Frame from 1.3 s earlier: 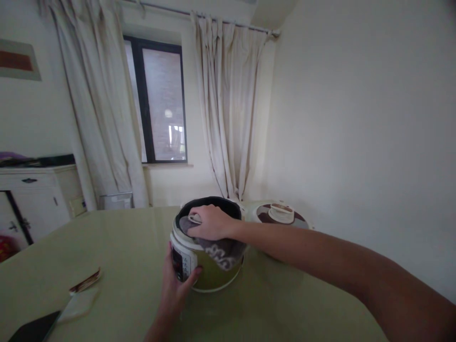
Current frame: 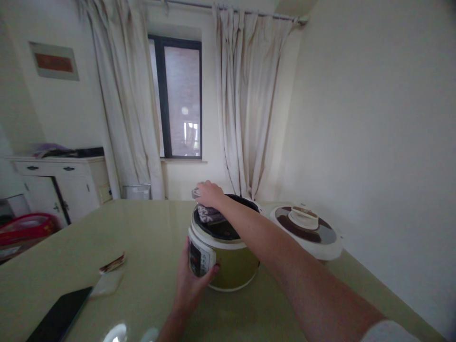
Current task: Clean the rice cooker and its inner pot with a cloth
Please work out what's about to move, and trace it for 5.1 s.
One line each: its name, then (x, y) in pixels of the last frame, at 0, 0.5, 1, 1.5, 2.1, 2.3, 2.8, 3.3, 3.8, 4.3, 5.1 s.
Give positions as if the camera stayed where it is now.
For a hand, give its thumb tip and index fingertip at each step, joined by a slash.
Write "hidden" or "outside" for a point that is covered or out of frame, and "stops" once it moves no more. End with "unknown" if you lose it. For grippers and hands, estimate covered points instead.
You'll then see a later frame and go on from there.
gold and white rice cooker: (226, 245) (228, 244) (224, 244) (225, 243) (224, 243) (224, 243) (223, 243) (224, 242) (225, 241) (240, 245) (240, 246)
grey patterned cloth: (207, 211) (251, 203) (279, 244) (303, 253) (215, 251) (233, 284) (250, 268) (264, 264) (244, 277) (263, 272) (230, 296)
right hand: (196, 198)/(197, 190) (240, 191)/(242, 186) (251, 231)/(241, 220) (275, 236)/(263, 222) (207, 287)/(205, 284) (234, 307)/(234, 308) (247, 281)/(243, 260) (262, 254)/(263, 234) (239, 287)/(230, 269) (253, 282)/(259, 257) (227, 318)/(222, 304)

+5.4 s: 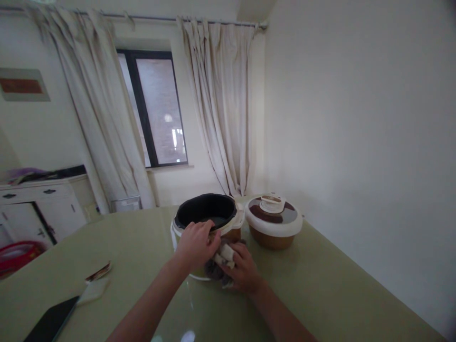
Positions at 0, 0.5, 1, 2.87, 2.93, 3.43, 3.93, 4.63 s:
grey patterned cloth: (222, 262) (245, 260) (226, 267) hidden (244, 262) (255, 280) (216, 251) (252, 262)
left hand: (219, 231)/(215, 230) (213, 239)/(213, 234) (210, 236)/(216, 229) (188, 238)/(198, 233) (187, 239)/(197, 232) (190, 255)/(175, 241) (195, 261)/(182, 245) (193, 261)/(181, 245)
right hand: (219, 274)/(214, 263) (249, 242)/(252, 230) (218, 274)/(228, 252) unknown

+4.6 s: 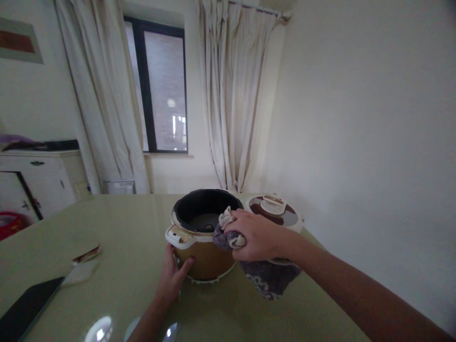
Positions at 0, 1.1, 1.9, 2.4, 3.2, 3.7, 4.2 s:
grey patterned cloth: (255, 263) (270, 233) (277, 224) (205, 251) (242, 192) (199, 194) (220, 220)
left hand: (190, 254)/(177, 236) (190, 253)/(177, 235) (191, 253)/(177, 235) (191, 253)/(178, 235) (201, 260)/(175, 235) stops
right hand: (234, 255)/(232, 244) (246, 218)/(239, 214) (256, 216)/(249, 211) (178, 229)/(185, 217) (233, 204)/(229, 205) (195, 218)/(193, 220) (196, 225)/(197, 223)

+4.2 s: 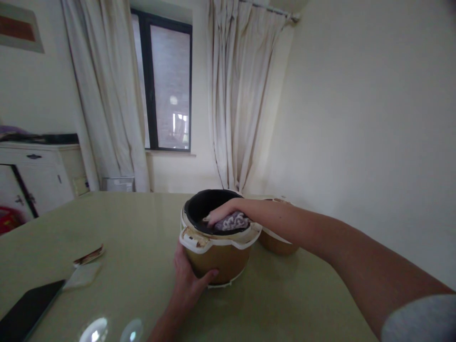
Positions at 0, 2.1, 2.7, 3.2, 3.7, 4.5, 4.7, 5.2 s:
grey patterned cloth: (230, 222) (260, 212) (197, 209) (235, 211) (216, 187) (227, 208) (226, 191) (196, 204)
right hand: (206, 227)/(206, 225) (245, 211)/(240, 210) (184, 204)/(182, 199) (243, 218)/(235, 219) (213, 192)/(207, 189) (239, 211)/(229, 217) (233, 195)/(226, 196) (185, 203)/(176, 200)

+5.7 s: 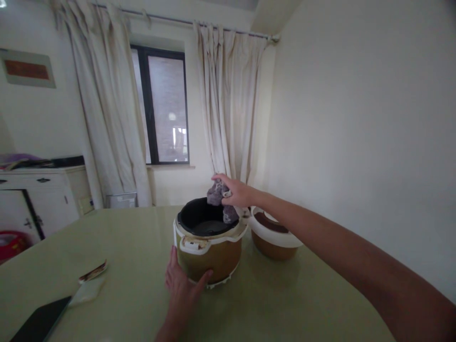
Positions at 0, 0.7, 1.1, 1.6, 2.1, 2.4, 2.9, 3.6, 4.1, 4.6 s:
grey patterned cloth: (223, 198) (231, 222) (223, 251) (232, 266) (214, 283) (232, 265) (221, 269) (204, 287) (238, 265) (208, 274)
left hand: (205, 266)/(173, 248) (223, 244)/(209, 240) (208, 256)/(205, 249) (216, 239)/(209, 248) (221, 236)/(211, 245) (220, 236)/(211, 246) (218, 234)/(210, 244) (219, 229)/(210, 241) stops
right hand: (224, 201)/(212, 181) (221, 225)/(223, 214) (219, 269)/(218, 244) (231, 273)/(225, 275) (210, 288)/(206, 287) (230, 277)/(229, 264) (219, 272)/(214, 264) (196, 301)/(193, 285) (237, 267)/(237, 251) (204, 278)/(203, 263)

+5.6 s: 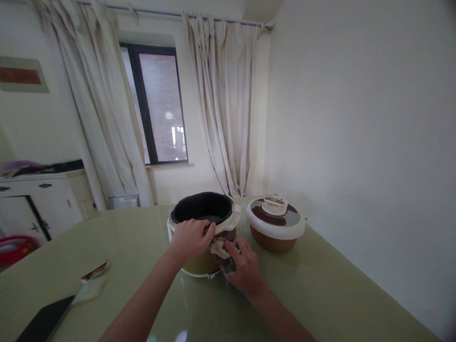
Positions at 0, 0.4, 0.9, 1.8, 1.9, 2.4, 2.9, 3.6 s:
gold and white rice cooker: (203, 235) (203, 232) (202, 234) (213, 248) (212, 246) (208, 246) (206, 245) (206, 239)
grey patterned cloth: (224, 256) (207, 282) (232, 252) (254, 265) (252, 264) (235, 270) (236, 265) (237, 258)
left hand: (213, 222)/(207, 233) (212, 220)/(206, 231) (213, 223)/(206, 233) (233, 241)/(225, 227) (243, 237)/(228, 228) (226, 251)/(214, 241) (221, 254)/(209, 241) (224, 229)/(215, 238)
right hand: (223, 262)/(222, 245) (205, 301)/(199, 277) (232, 253)/(231, 236) (254, 249)/(257, 236) (252, 254)/(255, 240) (230, 280)/(227, 265) unknown

